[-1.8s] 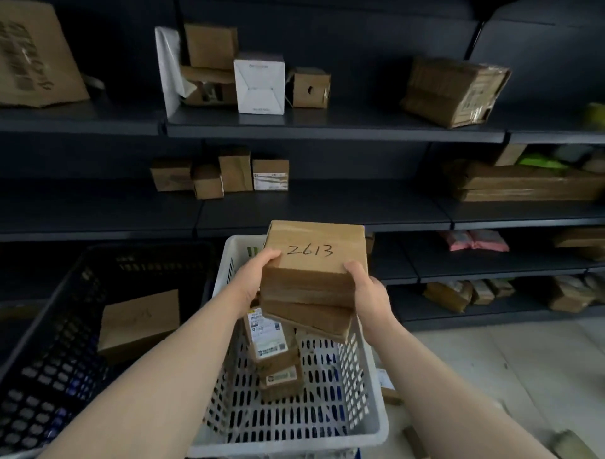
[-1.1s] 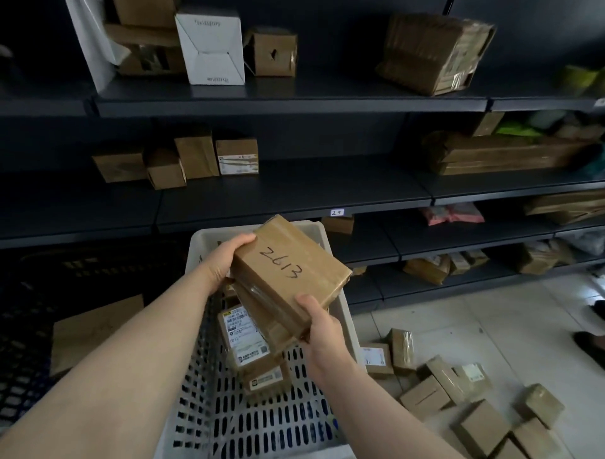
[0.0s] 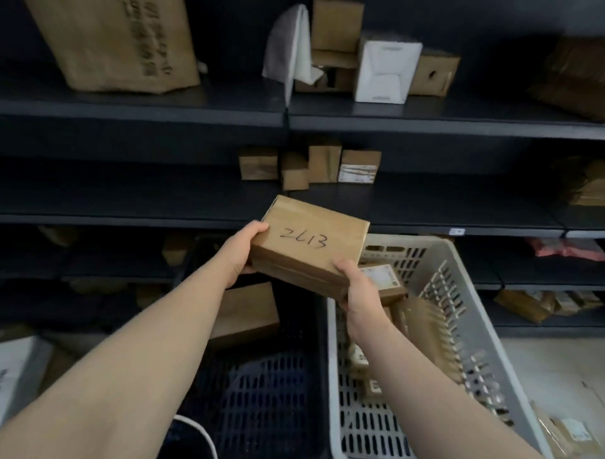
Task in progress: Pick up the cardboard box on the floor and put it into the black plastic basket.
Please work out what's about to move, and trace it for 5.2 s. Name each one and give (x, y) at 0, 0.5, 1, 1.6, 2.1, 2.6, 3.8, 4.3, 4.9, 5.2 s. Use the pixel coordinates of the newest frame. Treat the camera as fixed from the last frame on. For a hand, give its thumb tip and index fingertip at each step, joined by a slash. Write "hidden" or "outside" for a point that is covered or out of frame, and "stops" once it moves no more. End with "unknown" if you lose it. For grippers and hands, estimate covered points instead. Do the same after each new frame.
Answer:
cardboard box marked 2613: (308, 246) (246, 336) (251, 356) hidden hidden hidden hidden hidden hidden hidden
left hand: (268, 224)/(272, 234) (212, 329)/(210, 335) (228, 337)/(219, 333) (357, 306)/(358, 320) outside outside outside outside outside outside
right hand: (333, 260)/(336, 268) (273, 333)/(276, 339) (276, 356)/(287, 336) (417, 335)/(414, 318) outside outside outside outside outside outside

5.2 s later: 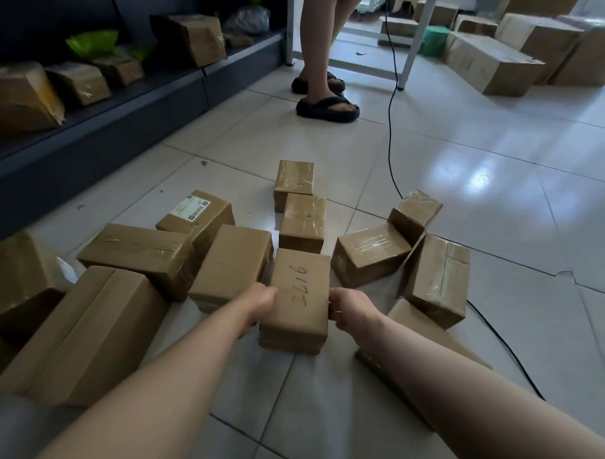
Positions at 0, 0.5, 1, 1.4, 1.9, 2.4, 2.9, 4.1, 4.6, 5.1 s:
cardboard box marked 2616: (297, 300) (347, 273) (442, 329) (450, 345) (348, 308) (342, 283) (339, 279) hidden hidden hidden
cardboard box marked 2617: (425, 336) (425, 336) (425, 336) (425, 336) (366, 364) (346, 329) (335, 316) hidden hidden hidden
left hand: (273, 287)/(273, 294) (307, 248)/(321, 266) (387, 284)/(369, 293) (411, 279)/(392, 305) (323, 274)/(325, 294) (308, 261)/(307, 273) (303, 263)/(312, 265) unknown
right hand: (331, 297)/(318, 302) (376, 263)/(371, 252) (477, 314)/(468, 303) (492, 347)/(466, 355) (392, 292)/(380, 294) (380, 264)/(367, 269) (385, 267)/(364, 277) unknown

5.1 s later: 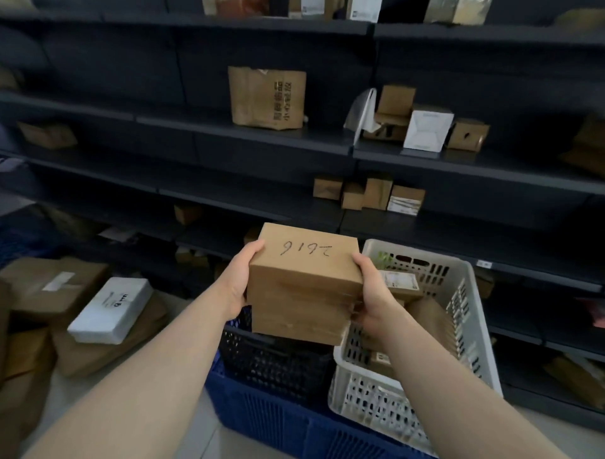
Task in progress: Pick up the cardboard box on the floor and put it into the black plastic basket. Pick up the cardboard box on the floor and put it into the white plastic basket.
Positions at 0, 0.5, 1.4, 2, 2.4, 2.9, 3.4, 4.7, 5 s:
cardboard box marked 2616: (304, 265) (291, 267) (288, 296) (299, 275) (297, 272) (301, 267) hidden hidden hidden
cardboard box marked 2617: (301, 317) (290, 325) (287, 364) (284, 360) (284, 360) (284, 360) hidden hidden hidden
left hand: (261, 241)/(279, 254) (264, 250)/(270, 267) (269, 292)/(274, 299) (285, 271)/(284, 278) (289, 267)/(290, 269) (369, 267)/(376, 273) outside outside outside
right hand: (353, 254)/(340, 270) (323, 258)/(315, 277) (315, 293)/(307, 304) (327, 276)/(334, 280) (325, 272)/(329, 271) (405, 293)/(399, 287) outside outside outside

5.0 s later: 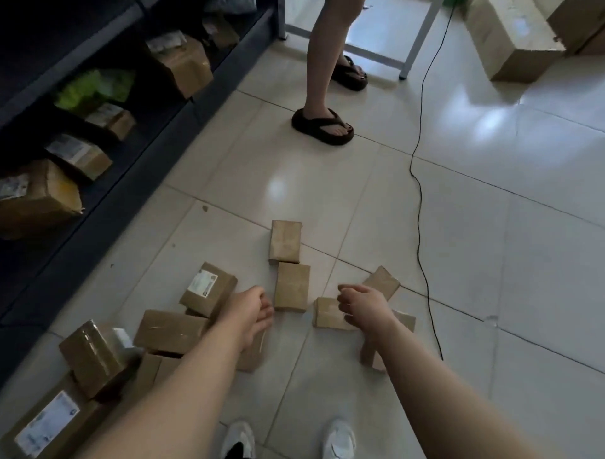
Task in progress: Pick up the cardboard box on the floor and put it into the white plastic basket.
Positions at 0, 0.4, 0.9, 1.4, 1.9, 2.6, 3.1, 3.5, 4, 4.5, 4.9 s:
small box with blue-and-white label: (292, 287) (291, 287) (286, 283) (287, 284) (288, 287) (288, 287) (288, 287) (288, 287) (289, 296) (286, 279) (258, 290)
small box with yellow-and-white label: (285, 241) (285, 241) (285, 241) (285, 241) (285, 241) (269, 228) (273, 232) (283, 258) (290, 266) (285, 247) (249, 240)
left hand: (263, 292)/(269, 296) (281, 270)/(283, 274) (275, 271)/(276, 268) (278, 272)/(283, 278) (270, 254)/(275, 255) (267, 231)/(255, 234) (252, 241)/(270, 247) (265, 264)/(274, 270) (283, 273)/(289, 273) (271, 255)/(281, 253) (221, 249)/(237, 248)
right hand: (344, 295)/(336, 289) (317, 273)/(313, 273) (311, 278)/(307, 269) (311, 273)/(303, 265) (303, 257)/(298, 259) (288, 243)/(281, 240) (301, 237)/(296, 229) (301, 256)/(303, 244) (299, 263)/(293, 270) (296, 246)/(286, 248) (262, 227)/(247, 236)

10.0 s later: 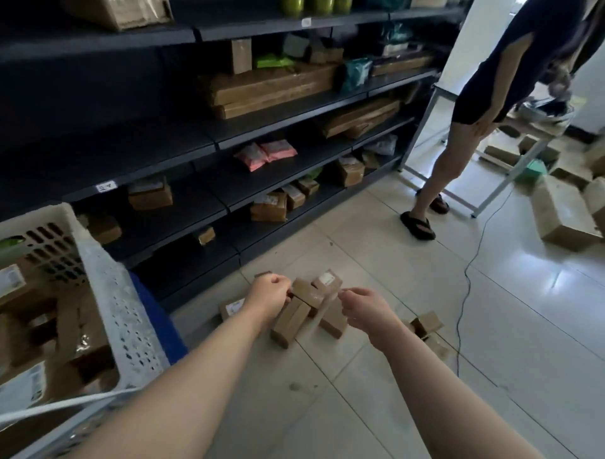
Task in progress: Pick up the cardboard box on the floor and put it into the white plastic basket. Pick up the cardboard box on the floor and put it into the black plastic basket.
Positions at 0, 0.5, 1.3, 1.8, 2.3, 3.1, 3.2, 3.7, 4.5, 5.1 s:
long cardboard box with label and handwriting: (290, 322) (290, 322) (288, 317) (284, 318) (277, 302) (230, 196) (211, 187) outside outside outside
left hand: (286, 280)/(294, 285) (281, 280)/(284, 281) (270, 324)/(269, 332) (264, 327)/(266, 331) (256, 315)/(259, 317) (183, 218)/(187, 217) (158, 215)/(167, 214) outside unknown
right hand: (337, 296)/(335, 296) (330, 278)/(327, 279) (298, 302)/(298, 300) (298, 304)/(298, 307) (295, 287)/(295, 289) (252, 180)/(256, 184) (234, 170)/(238, 174) outside outside outside

